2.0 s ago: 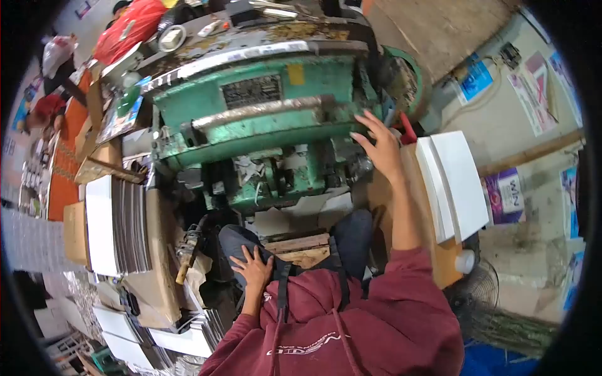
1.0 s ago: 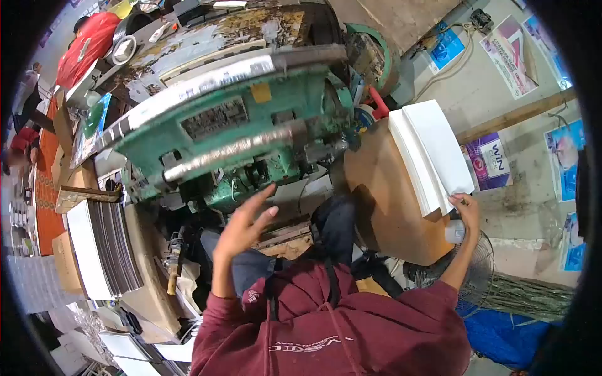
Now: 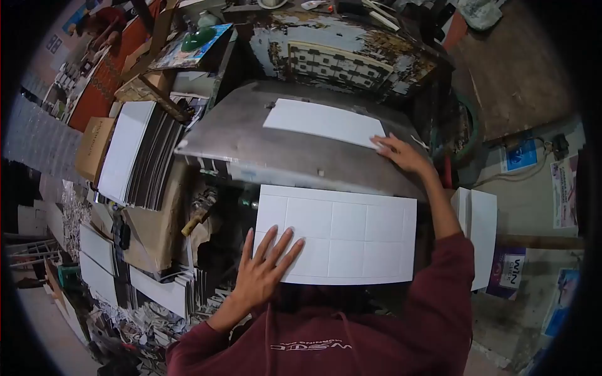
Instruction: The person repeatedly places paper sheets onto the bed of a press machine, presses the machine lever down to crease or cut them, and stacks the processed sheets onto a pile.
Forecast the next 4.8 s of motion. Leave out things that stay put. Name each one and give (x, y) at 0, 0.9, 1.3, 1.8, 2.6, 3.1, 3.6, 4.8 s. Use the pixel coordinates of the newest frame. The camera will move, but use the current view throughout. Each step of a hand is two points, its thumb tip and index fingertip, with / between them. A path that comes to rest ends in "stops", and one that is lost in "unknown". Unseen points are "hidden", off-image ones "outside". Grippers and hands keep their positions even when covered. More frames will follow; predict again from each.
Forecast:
white paperboard sheet: (336, 235) (446, 236) (391, 277) hidden hidden hidden hidden hidden
white paperboard sheet: (325, 122) hidden hidden (367, 124) (290, 174) (125, 145) (125, 150) (125, 150)
white paperboard sheet: (483, 237) (483, 237) (483, 237) (483, 237) (483, 237) (483, 237) (480, 240) (423, 179)
left hand: (279, 266)/(300, 241) (307, 214)/(313, 186) (326, 227)/(336, 199) (311, 173)/(320, 147) (208, 202)/(232, 168) (122, 188)/(118, 169) (149, 165)/(133, 153) (255, 228)/(240, 225)
right hand: (380, 149)/(375, 141) (449, 274)/(449, 270) (380, 292)/(392, 292) (467, 271)/(476, 273) (461, 279)/(473, 277) (461, 278)/(473, 278) (464, 286)/(468, 285) (479, 234)/(476, 228)

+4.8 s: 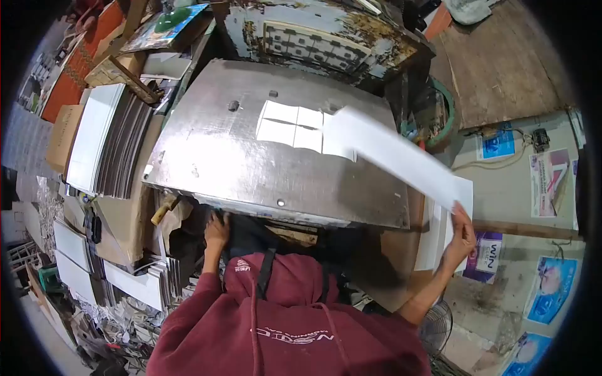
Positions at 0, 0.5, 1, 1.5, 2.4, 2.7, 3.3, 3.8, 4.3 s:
white paperboard sheet: (400, 158) (336, 128) (237, 95) (386, 121) (309, 142) (293, 123) hidden hidden hidden
white paperboard sheet: hidden (307, 111) (307, 139) (230, 116) (126, 246) (129, 249) (384, 148) (459, 228) (476, 218)
left hand: (225, 213)/(211, 210) (229, 163)/(250, 133) (269, 158)/(269, 153) (206, 148)/(210, 144) (123, 214)/(132, 180) (136, 213)/(151, 180) (341, 152)/(327, 124) (323, 209)/(323, 190) (310, 219)/(303, 204)
right hand: (459, 215)/(456, 209) (421, 187)/(415, 186) (368, 199)/(363, 195) (438, 214)/(441, 205) (380, 169)/(378, 167) (349, 148)/(350, 140) (417, 228)/(425, 214) (454, 274)/(459, 263) (456, 263)/(459, 250)

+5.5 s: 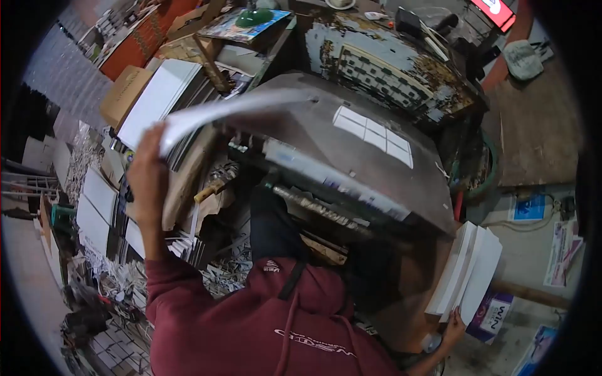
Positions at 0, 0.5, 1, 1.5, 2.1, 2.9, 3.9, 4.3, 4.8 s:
white paperboard sheet: (226, 108) (159, 97) stops
white paperboard sheet: (483, 273) (485, 273) (500, 266) (434, 238) (372, 168) hidden hidden (424, 133) (355, 206)
white paperboard sheet: hidden hidden hidden hidden (480, 277) (480, 277) (482, 269) (478, 279) (370, 179)
left hand: (149, 157)/(164, 121) (139, 141)/(138, 119) (206, 115)/(184, 90) (374, 206)/(373, 193) (326, 165)/(333, 155) (285, 164)/(277, 135) (354, 188)/(361, 166) (385, 136)/(396, 112) (310, 211)/(320, 175)
right hand: (453, 313)/(458, 308) (461, 318)/(467, 311) (510, 318)/(514, 312) (508, 238)/(518, 230) (416, 219)/(415, 206) (457, 120)/(472, 107) (457, 311)/(460, 313) (471, 321)/(472, 320) (441, 224)/(435, 220)

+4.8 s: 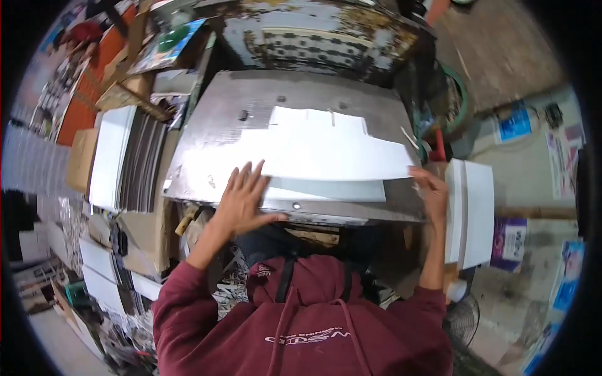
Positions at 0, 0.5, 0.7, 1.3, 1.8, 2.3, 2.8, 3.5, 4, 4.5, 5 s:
white paperboard sheet: (315, 189) (123, 144) (72, 146) (108, 152) (106, 159) (106, 159) (106, 159) hidden hidden hidden hidden
white paperboard sheet: (325, 155) (310, 84) hidden hidden hidden (309, 112) (224, 186) (102, 156) (102, 162) stops
white paperboard sheet: (479, 213) (479, 213) (479, 213) (479, 213) (480, 212) (482, 169) (297, 117) hidden hidden hidden (299, 148)
white paperboard sheet: hidden hidden hidden hidden hidden hidden (477, 211) (477, 211) (479, 213) (480, 215) (383, 127)
left hand: (274, 209)/(271, 170) (100, 229)/(89, 201) (82, 214)/(69, 193) (116, 183)/(103, 181) (179, 127)/(170, 107) (269, 134)/(260, 105) (159, 222)/(171, 192) (110, 204)/(102, 185) (129, 168)/(113, 166) (245, 85)/(244, 58) (281, 183)/(260, 142)
right hand: (419, 175)/(411, 173) (375, 90)/(385, 69) (382, 51)/(389, 35) (462, 252)/(473, 250) (471, 257)/(472, 255) (501, 239)/(502, 231) (362, 141)/(360, 133) (466, 217)/(485, 222) (469, 260)/(471, 261) (479, 262)/(480, 259) (455, 176)/(449, 170)

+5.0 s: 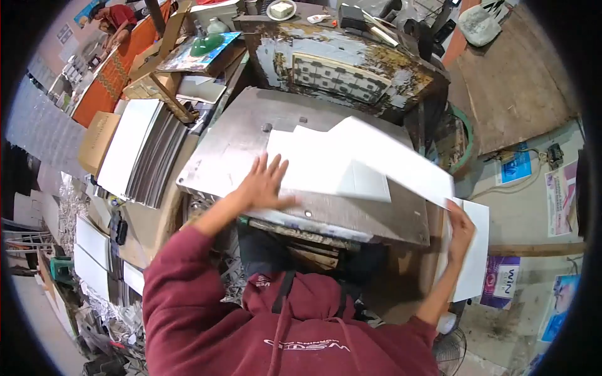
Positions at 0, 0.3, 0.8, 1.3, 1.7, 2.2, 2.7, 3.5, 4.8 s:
white paperboard sheet: (320, 169) (272, 201) (120, 141) (130, 143) (130, 143) (130, 143) (130, 143) hidden hidden
white paperboard sheet: (395, 160) (315, 147) hidden hidden hidden hidden (319, 212) (126, 144) (128, 148)
white paperboard sheet: (475, 249) (475, 249) (475, 249) (475, 249) (475, 248) (484, 247) (335, 167) hidden hidden
white paperboard sheet: hidden hidden hidden hidden hidden hidden (468, 249) (468, 249) (491, 243)
left hand: (297, 200)/(282, 160) (206, 219)/(218, 197) (121, 189)/(116, 167) (137, 169)/(116, 164) (211, 145)/(207, 125) (297, 95)/(295, 65) (271, 233)/(276, 197) (122, 184)/(119, 166) (314, 95)/(313, 71)
right hand: (453, 209)/(448, 204) (382, 170)/(378, 166) (460, 203)/(476, 196) (456, 293)/(462, 293) (461, 294)/(462, 293) (489, 295)/(489, 290) (397, 195)/(394, 191) (454, 215)/(466, 206) (493, 297)/(495, 290)

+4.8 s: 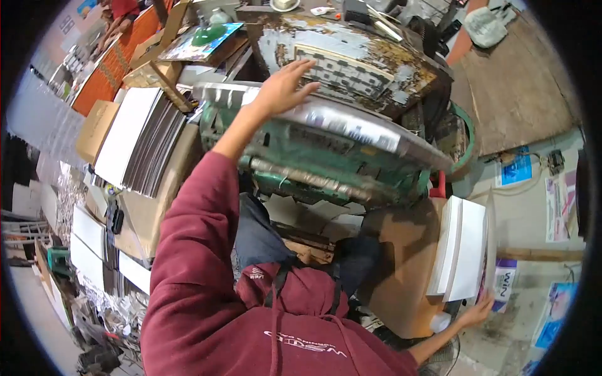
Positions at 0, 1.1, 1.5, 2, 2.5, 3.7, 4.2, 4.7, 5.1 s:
white paperboard sheet: (489, 244) hidden hidden hidden hidden (122, 128) (127, 131) stops
white paperboard sheet: (468, 249) (468, 249) (468, 249) (471, 251) (490, 242) hidden hidden hidden hidden
left hand: (315, 85)/(315, 61) (114, 171)/(109, 153) (131, 164)/(116, 157) (177, 128)/(164, 110) (303, 73)/(302, 41) (119, 169)/(118, 149) (137, 156)/(118, 148) (235, 129)/(233, 102) (325, 109)/(334, 78)
right hand: (489, 299)/(492, 292) (432, 163)/(447, 147) (450, 290)/(461, 288) (456, 292)/(459, 291) (489, 286)/(491, 281) (451, 209)/(467, 201) (457, 286)/(461, 286) stops

